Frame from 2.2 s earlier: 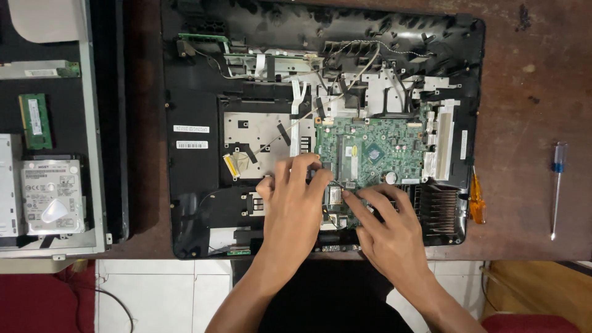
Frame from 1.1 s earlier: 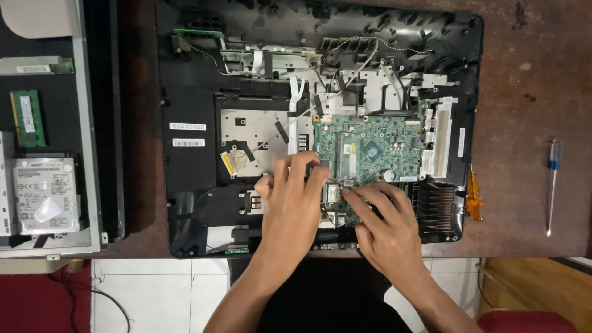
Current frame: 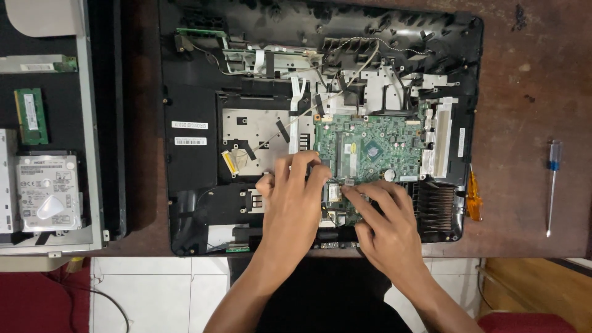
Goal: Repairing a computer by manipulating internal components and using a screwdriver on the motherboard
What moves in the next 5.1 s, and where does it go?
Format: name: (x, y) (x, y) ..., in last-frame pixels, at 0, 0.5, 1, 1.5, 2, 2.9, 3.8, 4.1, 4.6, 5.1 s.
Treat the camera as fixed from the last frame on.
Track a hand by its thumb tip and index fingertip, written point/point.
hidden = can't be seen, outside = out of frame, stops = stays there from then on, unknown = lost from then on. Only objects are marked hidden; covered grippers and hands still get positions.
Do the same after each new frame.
thin black antenna wire: (335, 180) (333, 181) (333, 181) (337, 184) (336, 187) (340, 186) (341, 185) (342, 188) (342, 193) (341, 188)
left hand: (300, 196)/(325, 184) (302, 192)/(326, 183) (308, 192)/(326, 184) (317, 191)/(328, 182) (310, 182)/(320, 185) (313, 174)/(325, 189) (319, 178)/(335, 186) (317, 178)/(326, 188) (319, 178)/(326, 189) (325, 177)/(326, 191)
right hand: (373, 209)/(348, 189) (371, 209)/(346, 191) (367, 209)/(344, 191) (366, 211)/(346, 194) (368, 192)/(355, 176) (366, 203)/(349, 190) (348, 190)/(346, 186) (350, 209)/(351, 195) (366, 213)/(348, 196) (366, 217)/(347, 194)

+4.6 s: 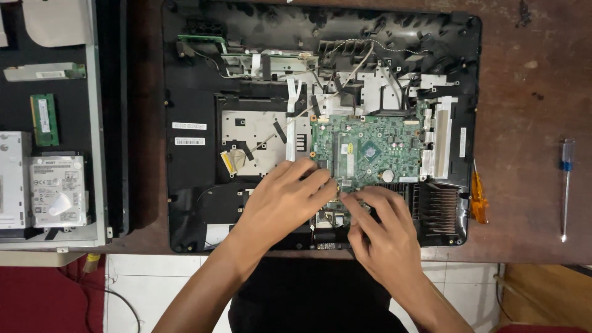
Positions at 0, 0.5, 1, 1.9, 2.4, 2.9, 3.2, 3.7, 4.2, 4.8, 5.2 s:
left hand: (314, 178)/(321, 188) (320, 176)/(321, 190) stops

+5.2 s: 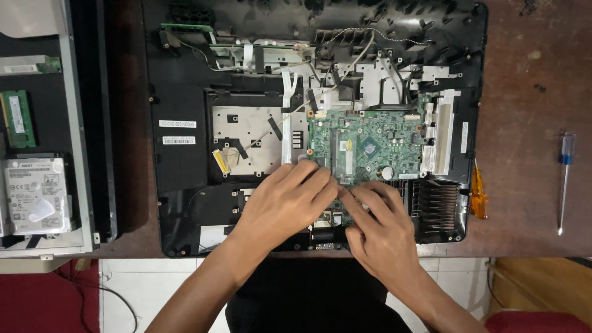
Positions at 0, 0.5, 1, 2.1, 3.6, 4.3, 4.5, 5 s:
left hand: (321, 176)/(321, 190) (320, 176)/(323, 187) (321, 173)/(324, 186) (309, 172)/(317, 175) (310, 173)/(321, 180) (301, 173)/(312, 175) stops

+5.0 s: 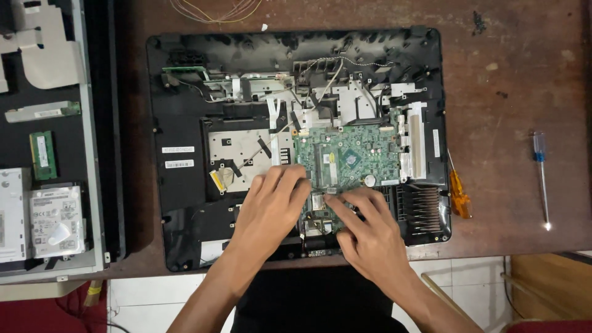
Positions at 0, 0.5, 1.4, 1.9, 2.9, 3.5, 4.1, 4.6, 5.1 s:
left hand: (289, 186)/(301, 188) (290, 187)/(302, 188) (295, 187)/(307, 188) (300, 186)/(308, 188) stops

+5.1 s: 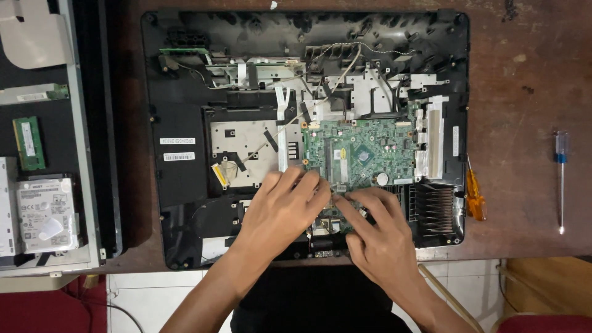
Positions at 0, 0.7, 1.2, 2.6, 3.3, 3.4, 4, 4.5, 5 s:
right hand: (362, 218)/(338, 200) (363, 219)/(338, 201) (360, 219)/(337, 201) (339, 188)/(355, 145) (332, 187)/(355, 139) (333, 187)/(354, 139) (334, 189)/(357, 140) stops

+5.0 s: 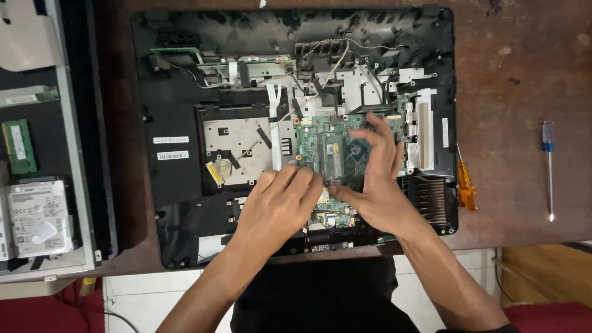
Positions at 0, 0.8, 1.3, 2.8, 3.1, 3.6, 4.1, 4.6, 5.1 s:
right hand: (330, 184)/(349, 138) (330, 183)/(351, 139) (332, 180)/(351, 139) (334, 187)/(351, 140) (335, 187)/(350, 140) (334, 188)/(351, 142) (333, 181)/(356, 149) (351, 214)/(333, 196) (355, 220)/(333, 195)

